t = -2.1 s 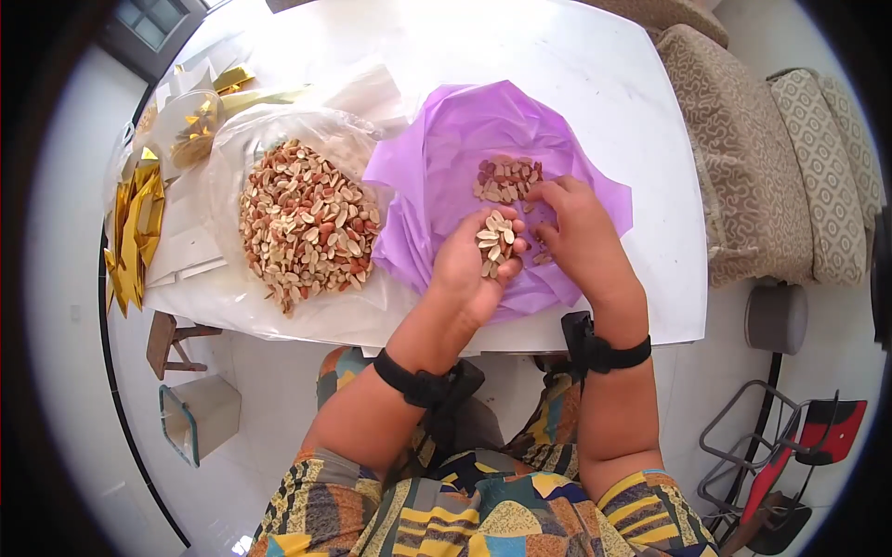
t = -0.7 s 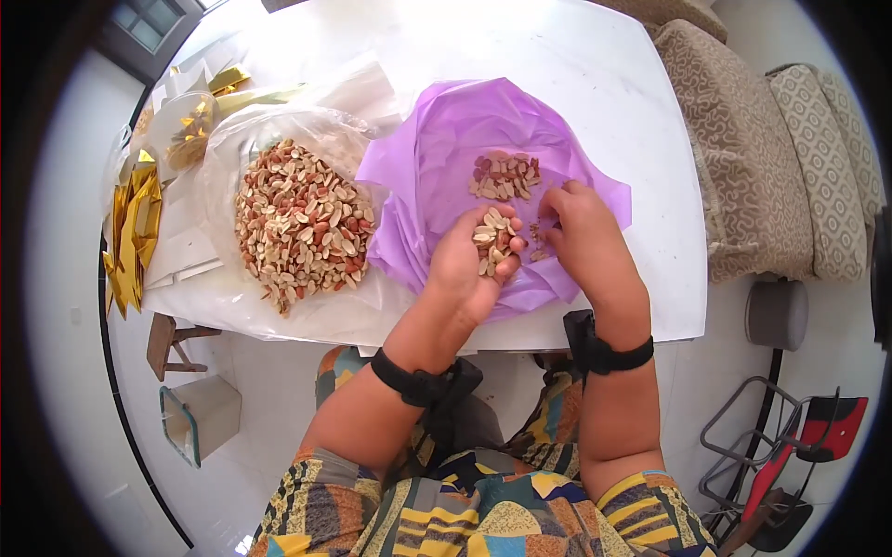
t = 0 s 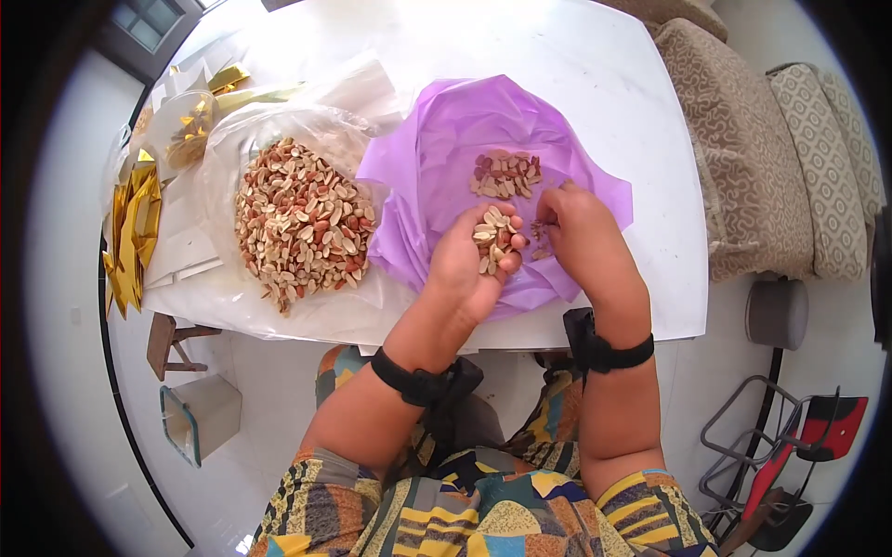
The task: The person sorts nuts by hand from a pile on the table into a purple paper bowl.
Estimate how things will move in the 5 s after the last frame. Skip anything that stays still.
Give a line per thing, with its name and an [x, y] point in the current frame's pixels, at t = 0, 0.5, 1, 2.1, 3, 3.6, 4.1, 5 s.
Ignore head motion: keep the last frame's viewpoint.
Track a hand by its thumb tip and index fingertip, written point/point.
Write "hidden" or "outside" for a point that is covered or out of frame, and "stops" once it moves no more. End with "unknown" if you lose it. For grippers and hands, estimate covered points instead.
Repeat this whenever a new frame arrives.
left hand: [485, 206]/[506, 210] [482, 204]/[504, 209] [464, 193]/[486, 197] [475, 198]/[496, 202] stops
right hand: [559, 223]/[551, 212] [535, 217]/[530, 206] [521, 252]/[513, 234] [549, 219]/[539, 211] [519, 210]/[520, 199] [558, 220]/[558, 188] [569, 228]/[568, 202] [529, 201]/[526, 188]

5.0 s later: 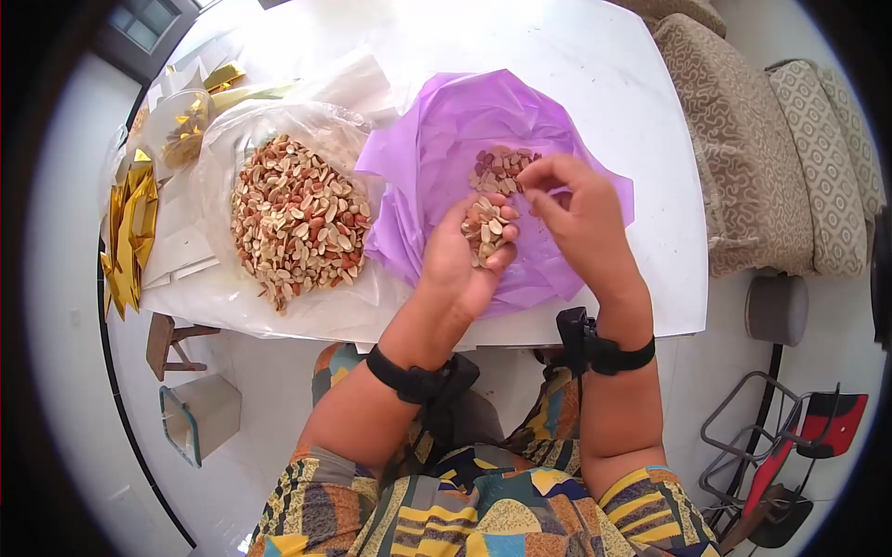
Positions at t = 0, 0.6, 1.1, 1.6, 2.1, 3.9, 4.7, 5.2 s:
handful of shelled peanuts: [484, 230] [467, 223] [474, 225] [458, 222] [464, 223] [469, 222] [471, 223] hidden
left hand: [474, 194]/[497, 200] [451, 186]/[475, 190] [458, 189]/[488, 192] [442, 186]/[466, 188] [448, 187]/[474, 190] [456, 190]/[480, 191] [458, 189]/[483, 191] unknown
right hand: [527, 196]/[523, 183] [503, 224]/[490, 214] [504, 195]/[503, 186] [527, 202]/[517, 173] [536, 187]/[530, 173] [542, 199]/[537, 182] [534, 198]/[532, 176] [535, 204]/[533, 193]

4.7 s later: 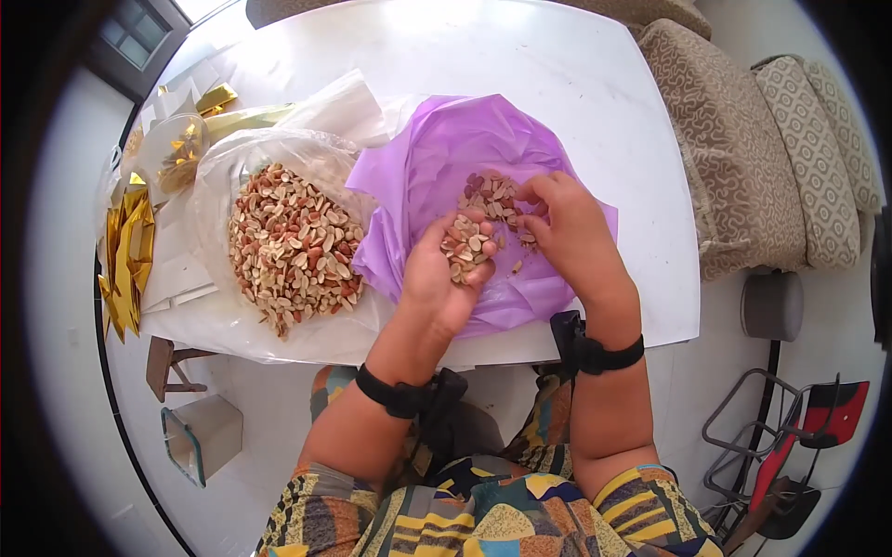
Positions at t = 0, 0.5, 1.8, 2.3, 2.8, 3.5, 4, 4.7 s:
right hand: [525, 220]/[522, 198] [526, 224]/[524, 213] [526, 235]/[525, 217] [528, 228]/[526, 217] [511, 228]/[513, 217] [518, 226]/[514, 203] [520, 219]/[515, 209] [512, 219]/[513, 199]

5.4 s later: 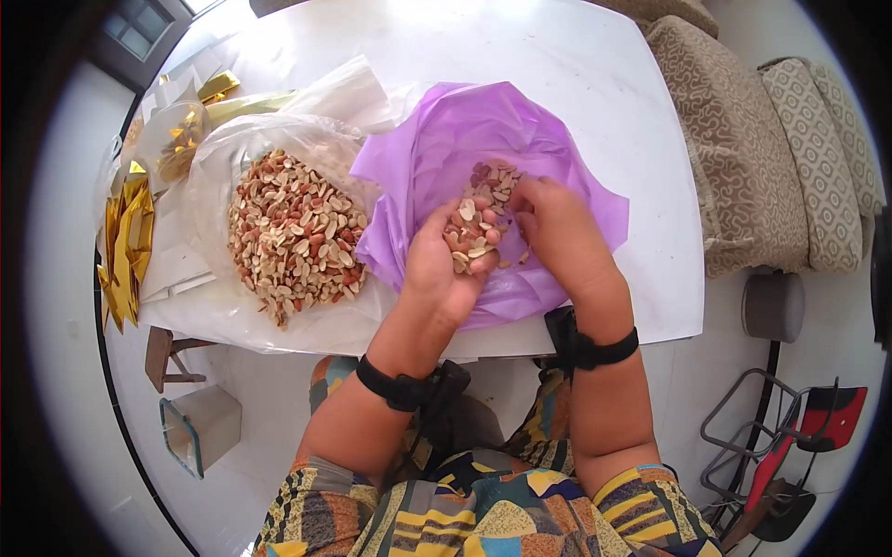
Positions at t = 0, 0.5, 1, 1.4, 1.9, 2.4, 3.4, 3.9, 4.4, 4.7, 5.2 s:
right hand: [523, 223]/[518, 209] [509, 223]/[504, 204] [501, 215]/[499, 202] [529, 206]/[523, 177] [529, 221]/[520, 206] [525, 211]/[517, 198] [525, 227]/[519, 218] [509, 205]/[501, 184] [494, 211]/[475, 176] [506, 212]/[501, 199] [524, 188]/[521, 176]

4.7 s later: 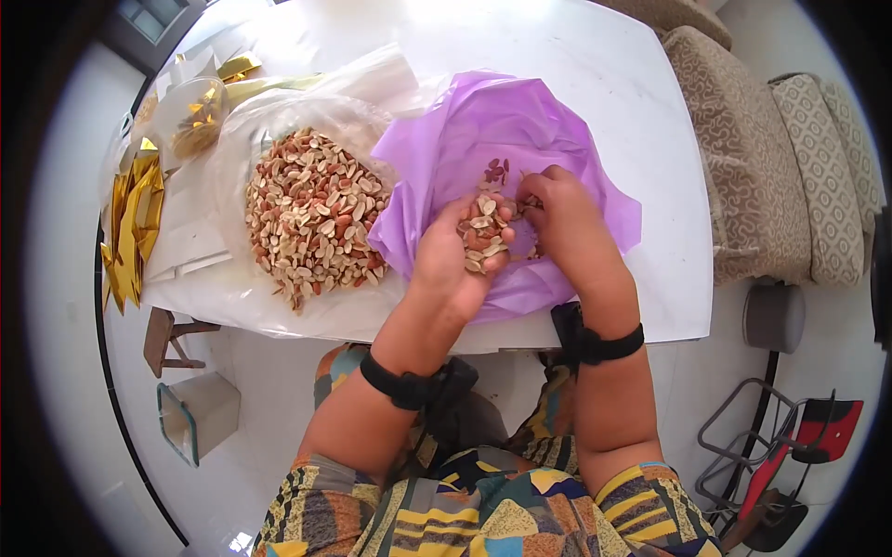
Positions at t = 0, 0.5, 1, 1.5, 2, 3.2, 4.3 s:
right hand: [530, 205]/[525, 193] [551, 182]/[549, 171] [553, 197]/[549, 178] [545, 211]/[538, 197] [527, 190]/[525, 176] [555, 187]/[550, 176] [547, 210]/[539, 198]

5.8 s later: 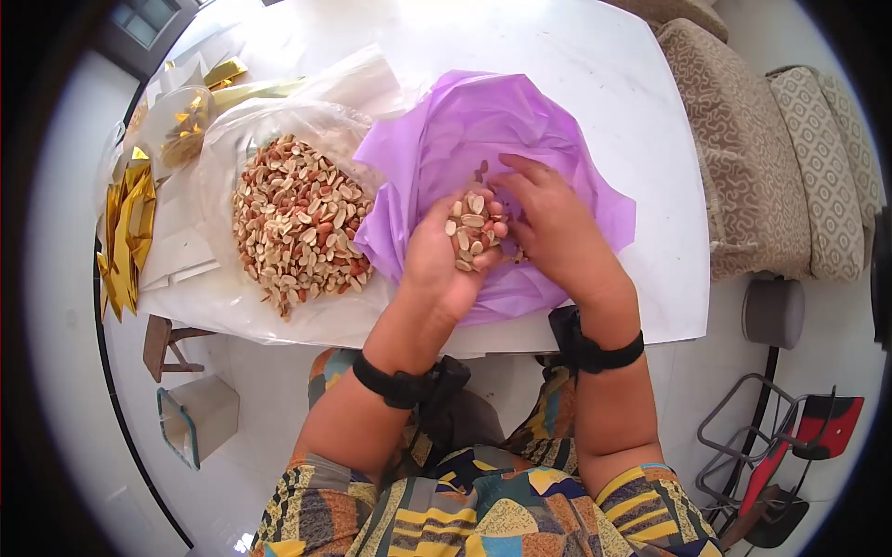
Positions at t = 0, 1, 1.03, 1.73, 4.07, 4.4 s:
right hand: [520, 210]/[505, 177] [527, 243]/[523, 213] [520, 244]/[517, 216] [555, 189]/[562, 156] [507, 242]/[503, 221] [522, 219]/[515, 208]

